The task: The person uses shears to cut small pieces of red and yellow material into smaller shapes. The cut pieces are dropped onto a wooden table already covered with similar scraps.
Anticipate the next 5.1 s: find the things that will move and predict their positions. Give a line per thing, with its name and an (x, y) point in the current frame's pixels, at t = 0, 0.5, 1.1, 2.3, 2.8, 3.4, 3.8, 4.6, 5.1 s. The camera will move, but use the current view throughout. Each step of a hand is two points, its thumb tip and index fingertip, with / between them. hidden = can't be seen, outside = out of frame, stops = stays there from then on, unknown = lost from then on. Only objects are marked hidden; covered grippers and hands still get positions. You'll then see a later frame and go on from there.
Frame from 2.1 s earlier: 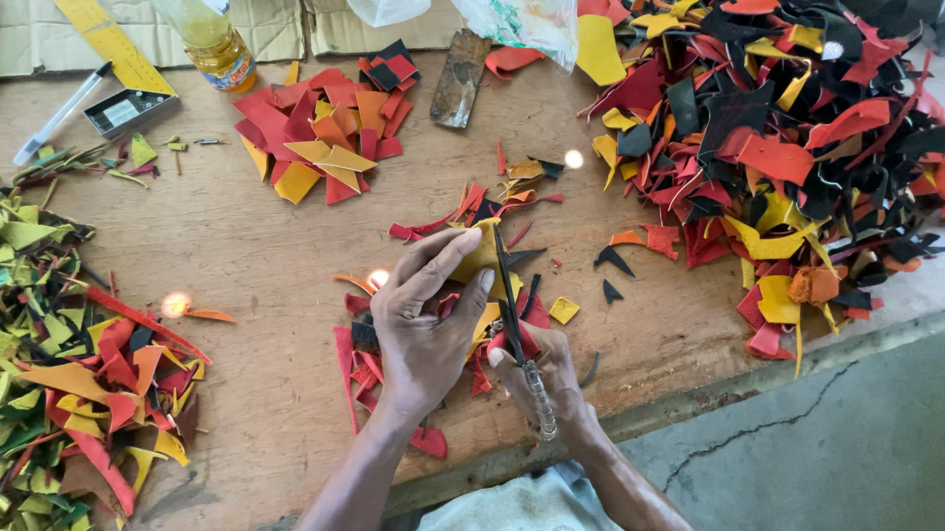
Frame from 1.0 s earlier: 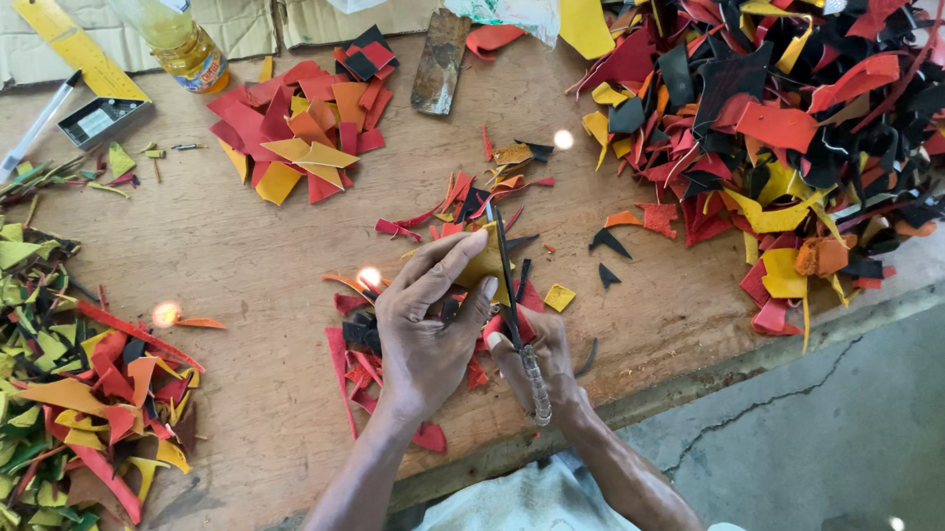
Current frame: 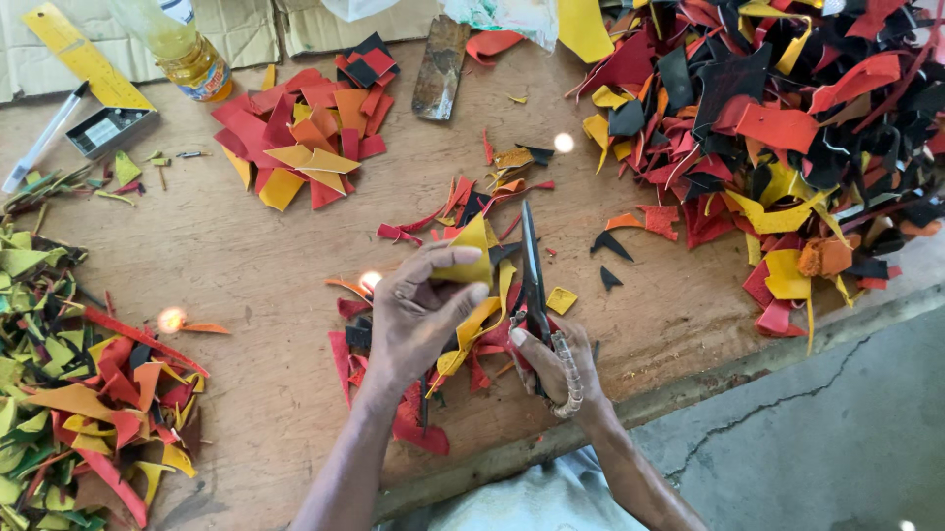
metal shears with wrapped handles: (536, 299) (542, 299) (544, 298) (522, 310) (536, 294) (536, 292) (511, 318) (501, 318) (502, 310)
yellow triangular piece: (470, 254) (457, 253) (461, 256) (455, 253) (441, 243) (439, 242) (461, 246) (457, 246) (466, 251)
left hand: (479, 288)/(472, 246) (464, 274)/(451, 240) (451, 267)/(447, 269) (450, 269)/(406, 216) (419, 253)/(395, 214) (424, 253)/(424, 225) (464, 270)/(453, 235) (465, 269)/(452, 226) (471, 276)/(461, 231)
right hand: (515, 331)/(524, 354) (520, 330)/(527, 351) (522, 330)/(525, 348) (505, 355)/(503, 355) (513, 324)/(513, 338) (512, 324)/(513, 338) (485, 358)/(488, 349) (478, 355)/(490, 365) (474, 346)/(486, 346)

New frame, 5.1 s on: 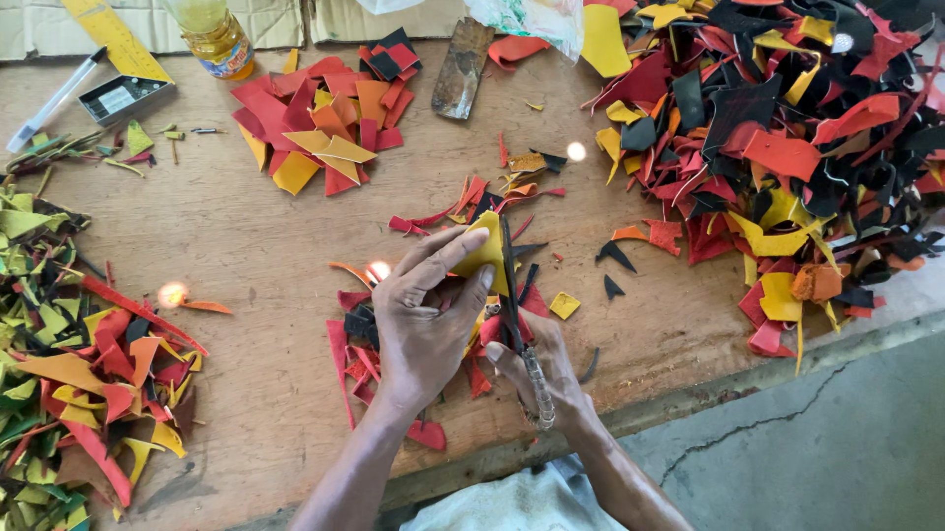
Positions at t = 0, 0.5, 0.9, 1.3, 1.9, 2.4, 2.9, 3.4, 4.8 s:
metal shears with wrapped handles: (512, 311) (513, 309) (512, 314) (517, 308) (547, 291) (556, 288) (555, 288) (555, 292) (517, 319)
yellow triangular piece: (484, 249) (490, 251) (491, 256) (498, 262) (492, 253) (491, 252) (486, 260) (466, 268) (465, 242)
left hand: (488, 275)/(481, 230) (493, 275)/(488, 230) (494, 277)/(489, 234) (502, 287)/(499, 242) (461, 258)/(456, 208) (413, 238)/(453, 207) (471, 269)/(466, 230) (485, 277)/(471, 256) (481, 256)/(469, 213)
right hand: (485, 345)/(494, 346) (491, 336)/(495, 353) (491, 336)/(495, 358) (491, 334)/(499, 347) (524, 321)/(528, 336) (531, 316)/(533, 330) (530, 315)/(532, 331) (529, 319)/(531, 338) (508, 358)/(515, 358)

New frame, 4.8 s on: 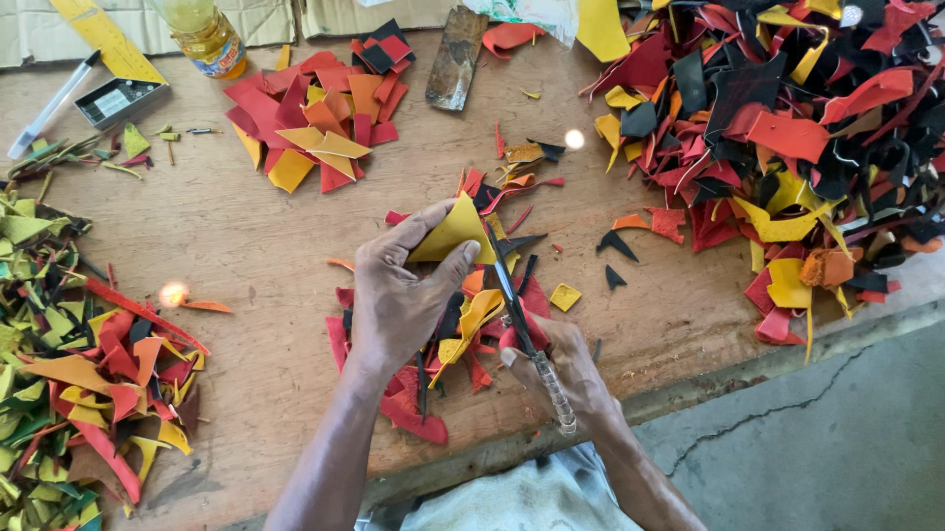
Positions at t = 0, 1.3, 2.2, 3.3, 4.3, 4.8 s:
metal shears with wrapped handles: (515, 311) (512, 312) (602, 300) (596, 302) (584, 300) (581, 299)
yellow triangular piece: (458, 235) (477, 266) (469, 262) (337, 146) stops
left hand: (473, 248)/(460, 205) (476, 256)/(473, 233) (454, 252)/(453, 231) (449, 244)/(450, 238) (451, 258)/(451, 230) (452, 260)/(434, 229)
right hand: (507, 351)/(514, 350) (493, 338)/(520, 361) (579, 327)/(572, 338) (574, 331)/(570, 343) (561, 329)/(562, 335) (559, 331)/(564, 339)

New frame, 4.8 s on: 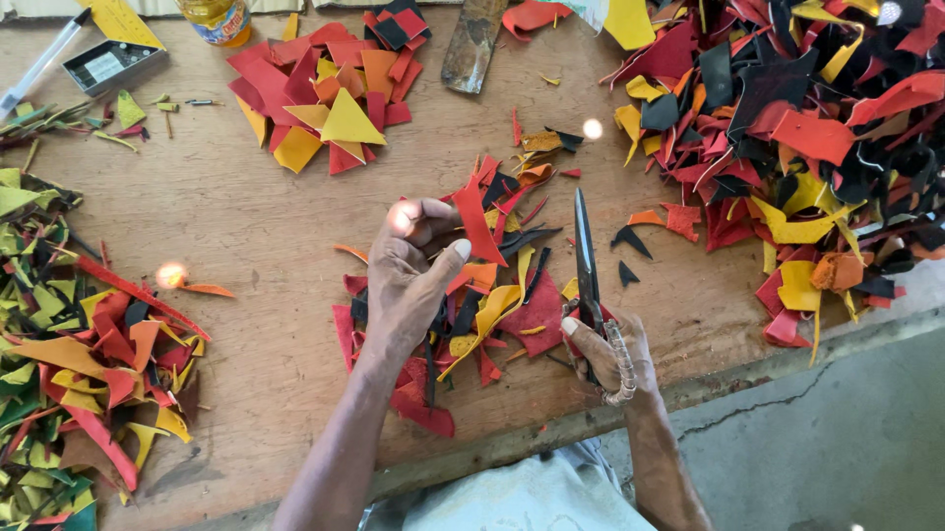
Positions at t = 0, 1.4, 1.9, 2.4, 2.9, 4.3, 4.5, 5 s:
metal shears with wrapped handles: (589, 292) (523, 314) (518, 309) (522, 307) (528, 296) (524, 321) (522, 319) (518, 310)
red angular piece: (477, 224) (503, 246) (503, 246) (510, 253) (524, 270) (509, 245) stops
left hand: (464, 247)/(446, 213) (500, 275)/(495, 232) (499, 272)/(496, 223) (505, 278)/(504, 227) (518, 289)/(517, 243) (506, 268)/(500, 229) (508, 267)/(504, 226) (508, 260)/(505, 221)
right hand: (566, 323)/(569, 331) (499, 349)/(514, 357) (496, 341)/(508, 355) (496, 328)/(508, 341) (501, 322)/(509, 334) (496, 352)/(502, 344) (494, 348)/(503, 344) (497, 336)/(499, 347)

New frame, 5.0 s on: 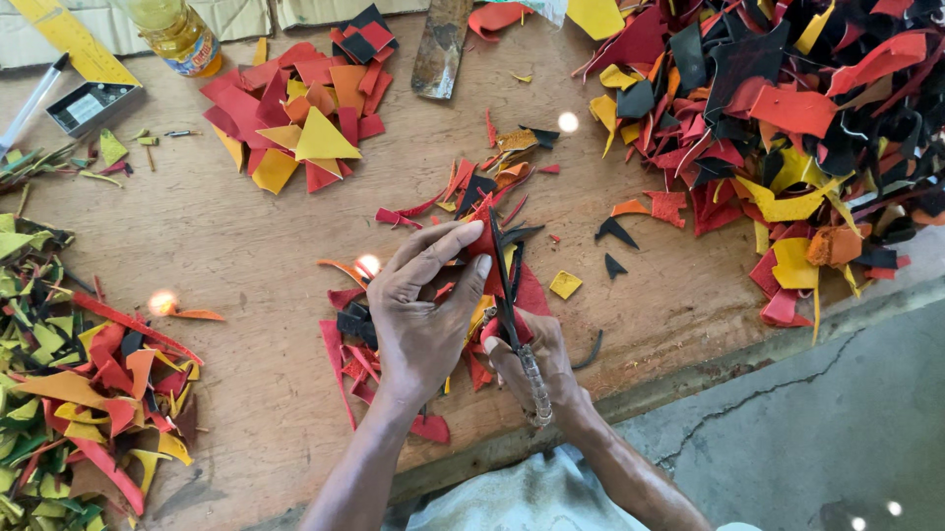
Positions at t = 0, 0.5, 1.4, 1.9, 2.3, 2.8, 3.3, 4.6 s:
metal shears with wrapped handles: (508, 311) (507, 306) (532, 283) (534, 289) (514, 315) (504, 314) (505, 309) (527, 302)
red angular piece: (481, 240) (486, 241) (471, 239) (465, 252) (462, 225) (467, 237) (471, 240) (482, 241)
left hand: (484, 262)/(476, 223) (490, 263)/(484, 220) (477, 261)/(461, 239) (455, 244)/(448, 226) (469, 255)/(457, 217) (471, 261)/(462, 224) (477, 261)/(469, 224) (472, 265)/(480, 243)
right hand: (488, 339)/(491, 349) (487, 336)/(493, 350) (509, 314)/(511, 329) (512, 323)/(511, 330) (491, 357)/(499, 348) (479, 348)/(493, 342) (487, 335)/(504, 351) (505, 346)/(509, 344)

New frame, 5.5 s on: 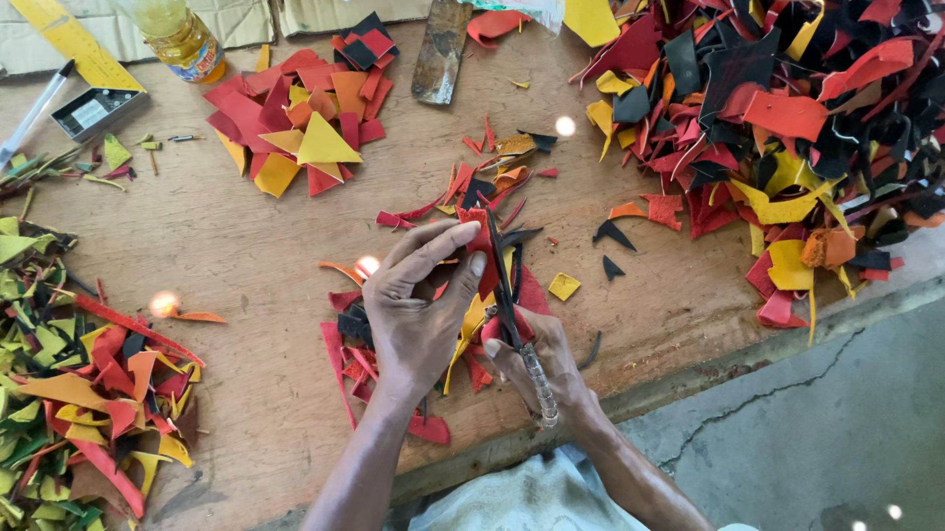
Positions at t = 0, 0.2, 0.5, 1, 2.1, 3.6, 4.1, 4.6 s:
metal shears with wrapped handles: (508, 311) (508, 311) (508, 306) (511, 302) (523, 293) (506, 314) (579, 295) (614, 281)
red angular piece: (478, 246) (479, 246) (480, 246) (484, 248) (480, 257) (460, 218) (448, 219) (315, 135)
left hand: (479, 261)/(473, 225) (480, 260)/(475, 224) (481, 260)/(475, 224) (487, 268)/(481, 230) (482, 268)/(473, 227) (469, 251)/(459, 226) (454, 253)/(429, 210) (402, 216)/(396, 193)
right hand: (484, 342)/(497, 352) (487, 340)/(495, 353) (490, 333)/(504, 354) (485, 334)/(496, 335) (498, 327)/(504, 343) (491, 342)/(497, 359) (554, 326)/(554, 332) (591, 309)/(586, 318)

